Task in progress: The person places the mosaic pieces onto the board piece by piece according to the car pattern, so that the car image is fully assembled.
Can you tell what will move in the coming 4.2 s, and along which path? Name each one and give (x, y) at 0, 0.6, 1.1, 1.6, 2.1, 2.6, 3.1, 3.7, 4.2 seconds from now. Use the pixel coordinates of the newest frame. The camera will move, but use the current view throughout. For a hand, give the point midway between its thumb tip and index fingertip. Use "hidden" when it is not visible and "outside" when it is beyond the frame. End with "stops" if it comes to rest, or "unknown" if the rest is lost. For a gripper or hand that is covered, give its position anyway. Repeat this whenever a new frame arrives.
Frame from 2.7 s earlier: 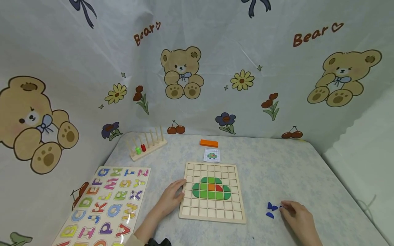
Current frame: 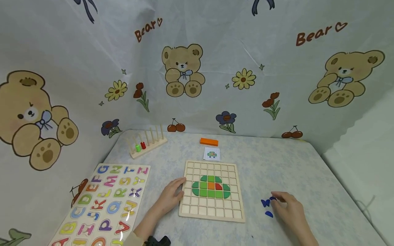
blue semicircle mosaic piece: (273, 198) (226, 190) (209, 193) (204, 197) stops
right hand: (275, 197) (228, 191) (210, 194) (205, 199) (203, 201) (203, 201) (203, 201) (234, 192) (269, 196)

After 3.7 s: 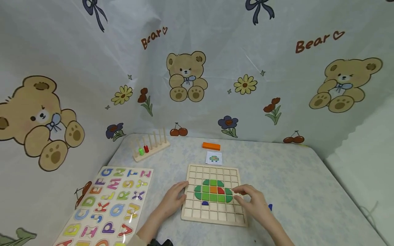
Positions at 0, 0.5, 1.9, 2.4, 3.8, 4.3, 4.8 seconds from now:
right hand: (236, 195) (271, 200) (274, 207) (270, 207) (279, 209) (277, 211) (274, 202)

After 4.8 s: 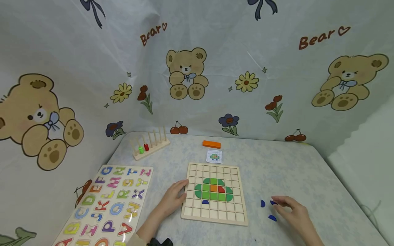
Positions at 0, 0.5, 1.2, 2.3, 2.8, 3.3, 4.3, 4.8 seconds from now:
blue semicircle mosaic piece: (273, 202) (241, 196) (210, 198) (206, 204) stops
right hand: (275, 202) (243, 197) (212, 200) (206, 207) (206, 206) (206, 207) (206, 201) (247, 191)

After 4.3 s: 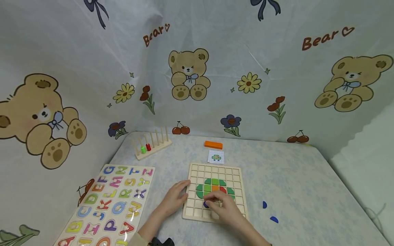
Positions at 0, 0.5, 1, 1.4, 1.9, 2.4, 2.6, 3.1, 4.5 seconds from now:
blue semicircle mosaic piece: (265, 205) (265, 205) (265, 205) (265, 203) (262, 203) (261, 197) (253, 194) (225, 196) (223, 203)
right hand: (207, 202) (249, 192) (270, 201) (268, 203) (265, 204) (264, 197) (255, 194) (227, 197) (224, 206)

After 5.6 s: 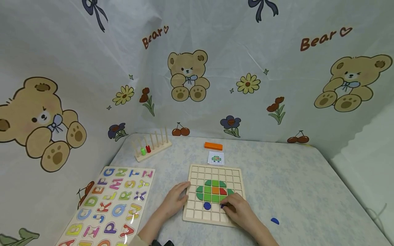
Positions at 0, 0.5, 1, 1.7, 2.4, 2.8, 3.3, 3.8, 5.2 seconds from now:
blue semicircle mosaic piece: (275, 221) (275, 221) (275, 220) (274, 220) (274, 219) (267, 201) (257, 196) (254, 192) (258, 199)
right hand: (224, 208) (225, 207) (254, 199) (277, 219) (276, 220) (270, 203) (259, 196) (255, 191) (260, 198)

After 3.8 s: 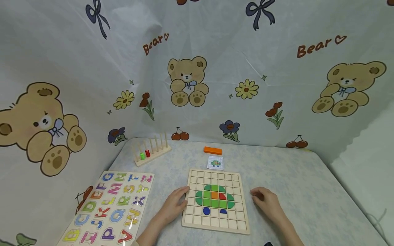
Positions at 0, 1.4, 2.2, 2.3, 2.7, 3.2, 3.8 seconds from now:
blue semicircle mosaic piece: (253, 197) (257, 204) (255, 202) (255, 202) (246, 198) (226, 209) (225, 211)
right hand: (255, 196) (260, 203) (257, 203) (258, 203) (248, 200) (226, 209) (225, 212)

